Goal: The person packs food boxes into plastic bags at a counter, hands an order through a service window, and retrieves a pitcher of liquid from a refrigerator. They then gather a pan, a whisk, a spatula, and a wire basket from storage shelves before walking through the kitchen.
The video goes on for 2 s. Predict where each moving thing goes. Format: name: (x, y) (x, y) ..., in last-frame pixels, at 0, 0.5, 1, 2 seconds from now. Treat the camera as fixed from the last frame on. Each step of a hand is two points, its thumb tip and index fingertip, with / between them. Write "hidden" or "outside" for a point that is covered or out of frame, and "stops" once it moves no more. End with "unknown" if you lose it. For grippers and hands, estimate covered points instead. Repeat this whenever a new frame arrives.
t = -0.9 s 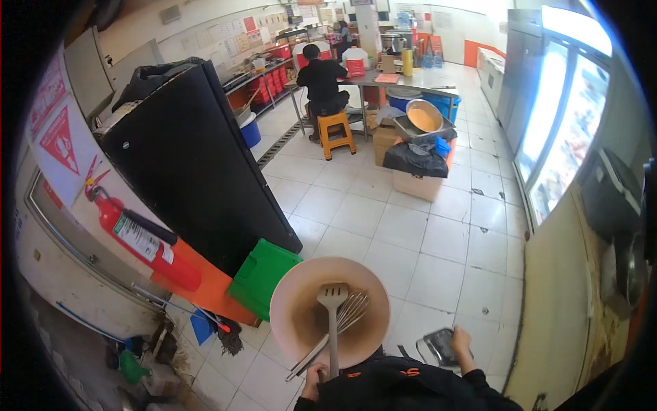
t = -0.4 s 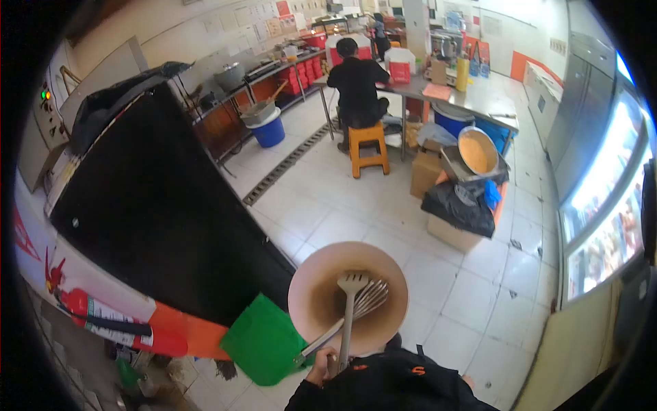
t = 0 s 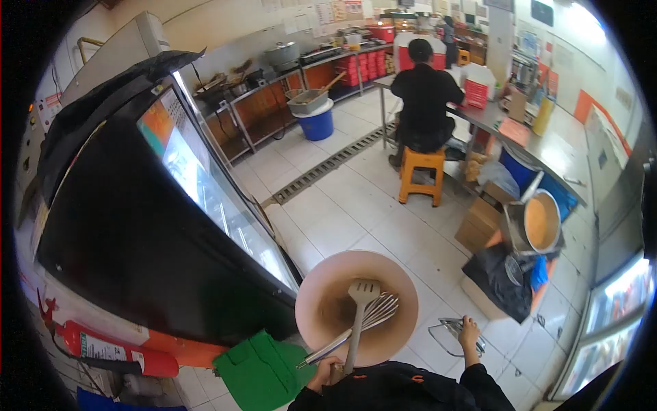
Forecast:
pink pan with whisk and spatula: (357, 308) (348, 186) (320, 134) (319, 88)
small metal wire basket: (455, 336) (416, 228) (384, 161) (359, 113)
left hand: (338, 355)/(345, 358) (338, 220)/(342, 224) (325, 149)/(329, 149) (318, 94)/(321, 96)
right hand: (465, 328)/(465, 318) (443, 283)/(448, 275) (390, 158)/(390, 151) (367, 109)/(368, 105)

